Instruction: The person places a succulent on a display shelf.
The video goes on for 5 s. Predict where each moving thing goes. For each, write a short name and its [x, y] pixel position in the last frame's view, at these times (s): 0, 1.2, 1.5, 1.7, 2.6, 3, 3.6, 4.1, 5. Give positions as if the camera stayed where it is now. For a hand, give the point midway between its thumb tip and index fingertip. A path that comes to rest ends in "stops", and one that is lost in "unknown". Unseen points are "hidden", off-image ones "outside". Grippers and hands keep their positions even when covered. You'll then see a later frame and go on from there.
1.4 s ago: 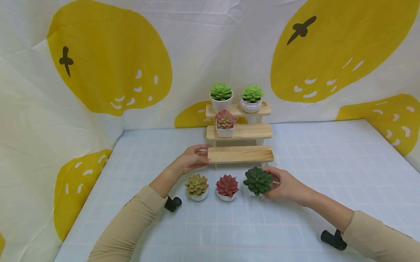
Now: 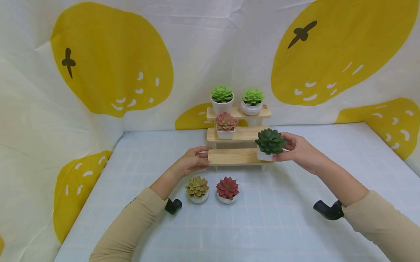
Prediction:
dark green succulent in white square pot: [270, 144] [258, 124] stops
right hand: [272, 149] [260, 127] [261, 127] [260, 127] [275, 127] [276, 135] [263, 153] [242, 175] [226, 193]

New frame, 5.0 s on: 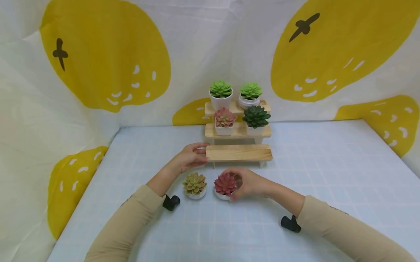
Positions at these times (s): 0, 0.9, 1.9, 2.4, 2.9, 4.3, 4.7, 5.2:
dark red succulent in white round pot: [225, 186] [224, 182] [227, 154] [226, 149] stops
right hand: [224, 191] [224, 186] [227, 155] [226, 149] [226, 148] [242, 153] [243, 167] [220, 181]

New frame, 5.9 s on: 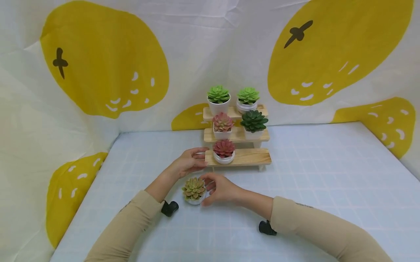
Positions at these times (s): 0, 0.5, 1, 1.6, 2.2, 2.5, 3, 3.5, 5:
yellow-green succulent in white round pot: [194, 191] [193, 191] [196, 191] [205, 189] [215, 184] [224, 181] [237, 177] [247, 167] hidden
right hand: [200, 193] [194, 194] [196, 195] [204, 193] [214, 187] [223, 184] [236, 178] [245, 168] unknown

